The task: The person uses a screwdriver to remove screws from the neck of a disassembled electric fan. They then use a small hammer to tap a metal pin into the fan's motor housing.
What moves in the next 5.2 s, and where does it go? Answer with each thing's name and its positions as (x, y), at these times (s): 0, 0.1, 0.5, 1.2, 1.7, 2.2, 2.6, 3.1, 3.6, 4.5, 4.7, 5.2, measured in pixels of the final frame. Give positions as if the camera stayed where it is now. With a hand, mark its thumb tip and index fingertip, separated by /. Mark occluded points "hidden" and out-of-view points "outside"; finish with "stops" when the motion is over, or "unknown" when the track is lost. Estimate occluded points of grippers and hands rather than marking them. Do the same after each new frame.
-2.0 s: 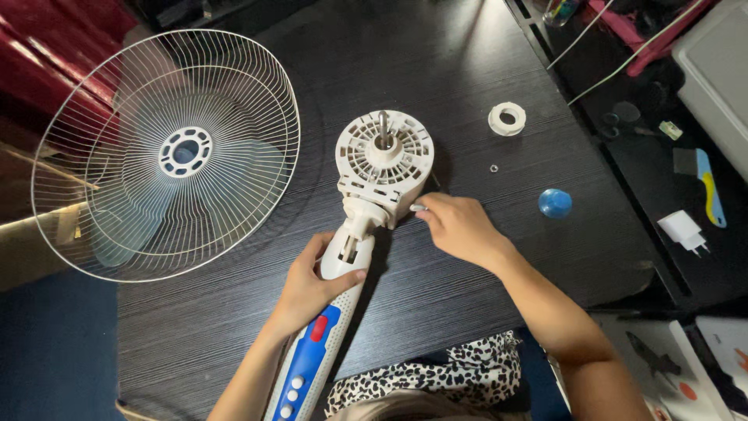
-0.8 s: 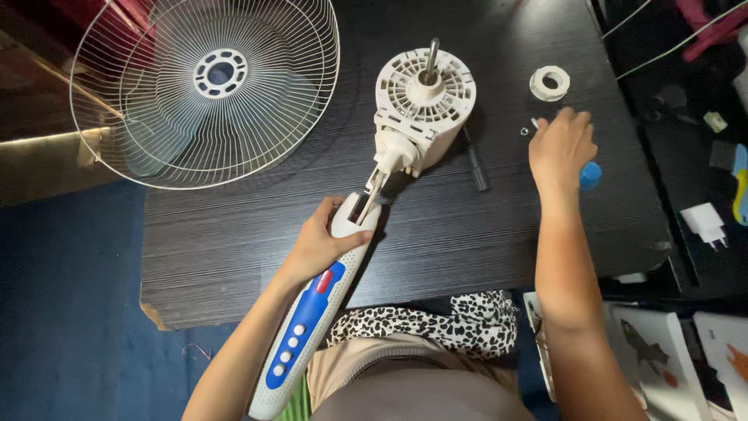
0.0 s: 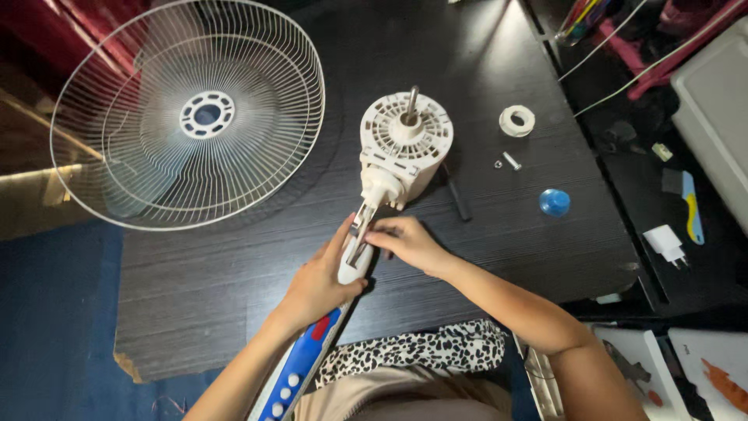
fan neck with blue button panel: (318, 327) (318, 326) (325, 313) (324, 315) (326, 316) (325, 318) (325, 313) (327, 309) (328, 310) (319, 328) (315, 328) (297, 341)
left hand: (362, 288)/(349, 214) (361, 288)/(350, 216) (361, 288)/(357, 220) (361, 289)/(362, 226) (360, 288)/(362, 226) (359, 286)/(361, 225) (359, 286)/(363, 223) (358, 283)/(362, 222) (358, 282)/(362, 220) (364, 281)/(366, 224) (363, 280)/(365, 224) (366, 295)/(344, 223)
right hand: (368, 238)/(365, 243) (367, 243)/(364, 250) (366, 242)/(360, 244) (368, 250)/(366, 242) (368, 247)/(370, 244) (370, 245)/(369, 247) (371, 244)/(371, 248) (371, 242)/(368, 243) (373, 243)/(370, 249) (527, 191)/(535, 204) (523, 187)/(539, 180) (432, 210)/(453, 165)

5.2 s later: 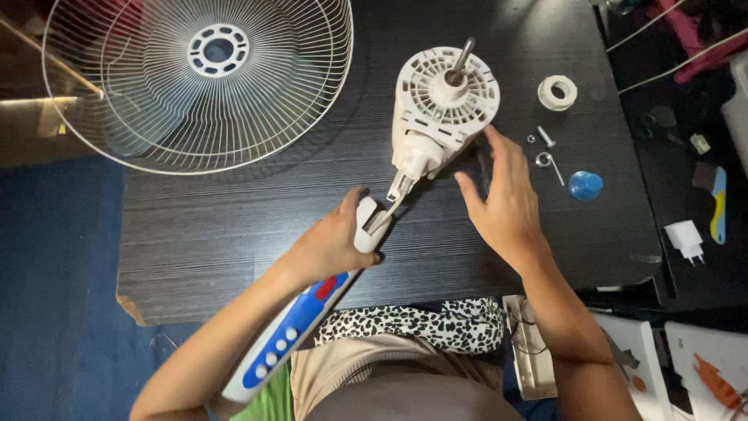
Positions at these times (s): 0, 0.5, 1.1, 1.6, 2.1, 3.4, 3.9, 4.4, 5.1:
white fan motor housing: (443, 104) (443, 104) (443, 104) (436, 123) (425, 144) (407, 181) stops
fan neck with blue button panel: (306, 306) (297, 283) (204, 273) stops
black screwdriver: (484, 164) (484, 164) (488, 161) (579, 112) (516, 54) (456, 94) (467, 78) (477, 91) (441, 97)
left hand: (377, 262)/(358, 183) (366, 244)/(371, 191) (414, 197)/(370, 122) (385, 186)/(383, 123) (345, 172)/(366, 110) (307, 360)/(306, 353) (295, 346)/(292, 354) (305, 353)/(304, 364) (265, 347)/(264, 359)
right hand: (458, 176)/(490, 127) (470, 183)/(498, 139) (482, 170)/(491, 145) (568, 106)/(593, 85) (518, 54)/(525, 12) (447, 104)/(475, 67) (444, 101)/(463, 65) (450, 128)/(459, 81) (434, 116)/(443, 82)

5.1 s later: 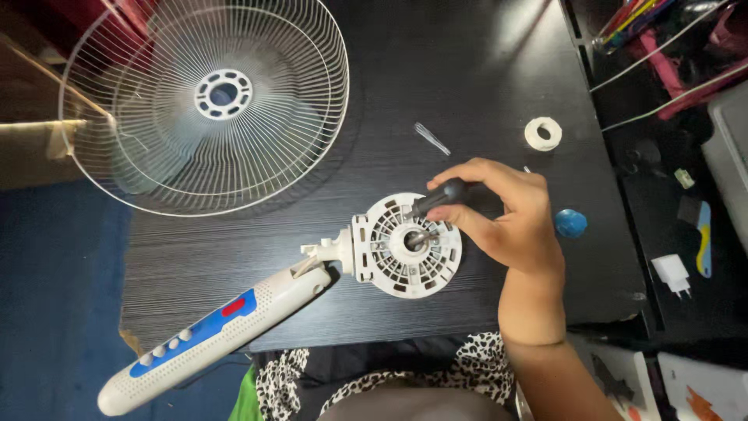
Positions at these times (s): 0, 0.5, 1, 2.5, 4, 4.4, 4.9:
black screwdriver: (439, 196) (432, 189) (424, 202) (438, 194) (370, 164) stops
left hand: (277, 376)/(277, 387) (314, 357)/(311, 360) (383, 229)/(376, 202) (434, 212)/(431, 176) (386, 180)/(391, 164) stops
right hand: (433, 209)/(441, 184) (423, 197)/(431, 176) (421, 204)/(419, 189) (443, 201)/(439, 174) (412, 209)/(412, 197) (407, 214)/(414, 200) (409, 214)/(408, 200)

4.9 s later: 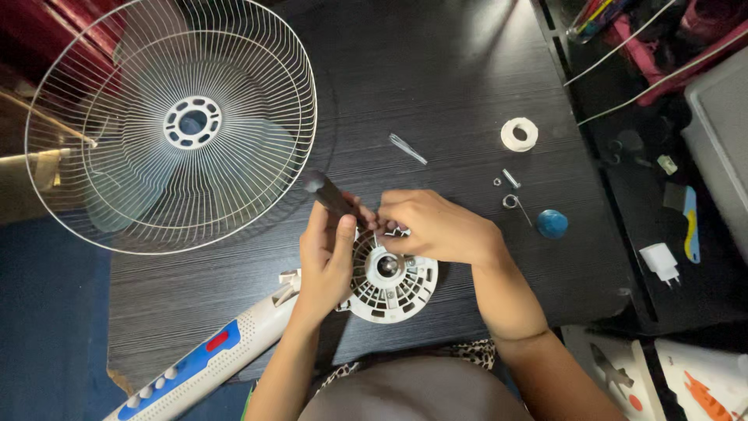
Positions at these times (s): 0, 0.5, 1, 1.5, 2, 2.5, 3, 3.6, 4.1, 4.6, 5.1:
black screwdriver: (334, 200) (338, 200) (338, 200) (340, 194) (336, 197) (334, 207) (355, 213) (404, 233) (419, 236) (425, 238) (427, 242)
left hand: (353, 215)/(358, 201) (356, 217)/(362, 205) (355, 217)/(361, 202) (355, 213)/(362, 199) (353, 214)/(358, 196) (352, 219)/(357, 204) (373, 228)/(381, 214) (403, 282)/(407, 236) (389, 291)/(416, 224) (389, 289)/(413, 237) (390, 290)/(415, 243)
right hand: (382, 244)/(380, 228) (378, 247)/(388, 229) (380, 246)/(382, 229) (381, 244)/(384, 227) (415, 218)/(414, 206) (504, 181)/(516, 178) (492, 159)/(501, 152) (394, 246)/(399, 214) (408, 245)/(422, 214) (416, 245)/(431, 211) (412, 249)/(440, 213)

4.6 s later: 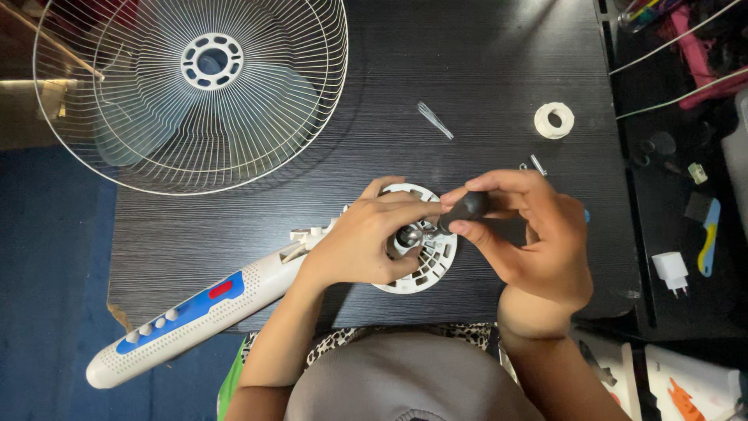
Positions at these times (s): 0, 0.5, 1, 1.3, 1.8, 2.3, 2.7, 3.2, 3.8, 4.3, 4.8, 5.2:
white fan motor housing: (409, 240) (409, 239) (409, 239) (407, 238) (402, 239) (399, 244) (396, 246) (398, 248) (397, 251) (399, 250) stops
black screwdriver: (464, 210) (467, 215) (471, 218) (468, 230) (451, 228) (451, 241) (455, 234) (456, 250) (449, 245) (438, 258) (372, 178) (367, 160)
left hand: (410, 260)/(443, 210) (412, 261)/(445, 217) (410, 261)/(450, 216) (411, 259)/(449, 215) (450, 249)/(436, 216) (452, 254)/(450, 224) (448, 254)/(453, 205) (452, 269)/(460, 223) (444, 261)/(441, 231) (444, 269)/(439, 238) (391, 192)/(388, 172) (379, 173)/(384, 154)
right hand: (453, 217)/(475, 182) (448, 220)/(488, 185) (448, 224)/(500, 191) (449, 238)/(494, 208) (461, 250)/(453, 196) (478, 263)/(456, 229) (451, 257)/(452, 212) (449, 285)/(455, 229) (460, 283)/(460, 261) (434, 285)/(443, 262) (457, 240)/(454, 224) (450, 243)/(441, 227)

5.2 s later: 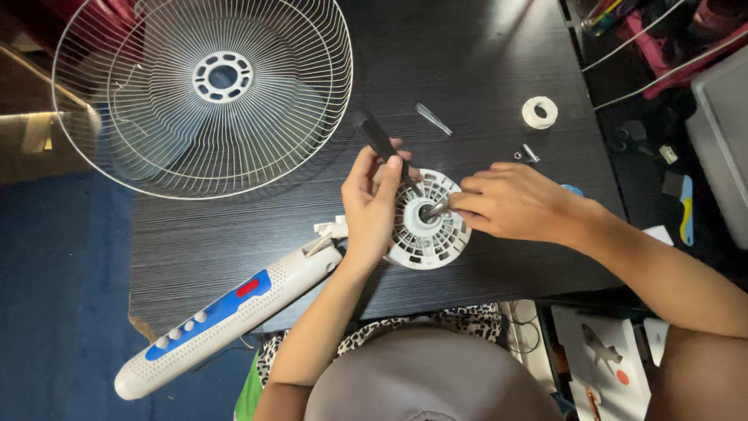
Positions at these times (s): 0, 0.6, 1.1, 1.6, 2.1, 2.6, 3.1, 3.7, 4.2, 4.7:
black screwdriver: (385, 149) (384, 152) (383, 153) (340, 213) (405, 231) (413, 234) (475, 230) (455, 241) (469, 250) (451, 253)
small screw: hidden hidden (452, 218) (495, 189) (523, 170) (529, 172) stops
left hand: (397, 159)/(399, 143) (396, 162)/(400, 148) (394, 162)/(398, 147) (355, 222)/(352, 200) (417, 242)/(422, 227) (421, 247)/(427, 236) (462, 248)/(464, 222) (462, 260)/(442, 234) (449, 274)/(449, 243) (457, 266)/(443, 243)
right hand: (463, 222)/(453, 208) (463, 226)/(451, 213) (466, 220)/(464, 204) (540, 170)/(549, 158) (529, 171)/(533, 163) (511, 197)/(515, 185) (502, 233)/(507, 220) (478, 250)/(470, 247) (485, 268)/(470, 236) (462, 302)/(458, 269)

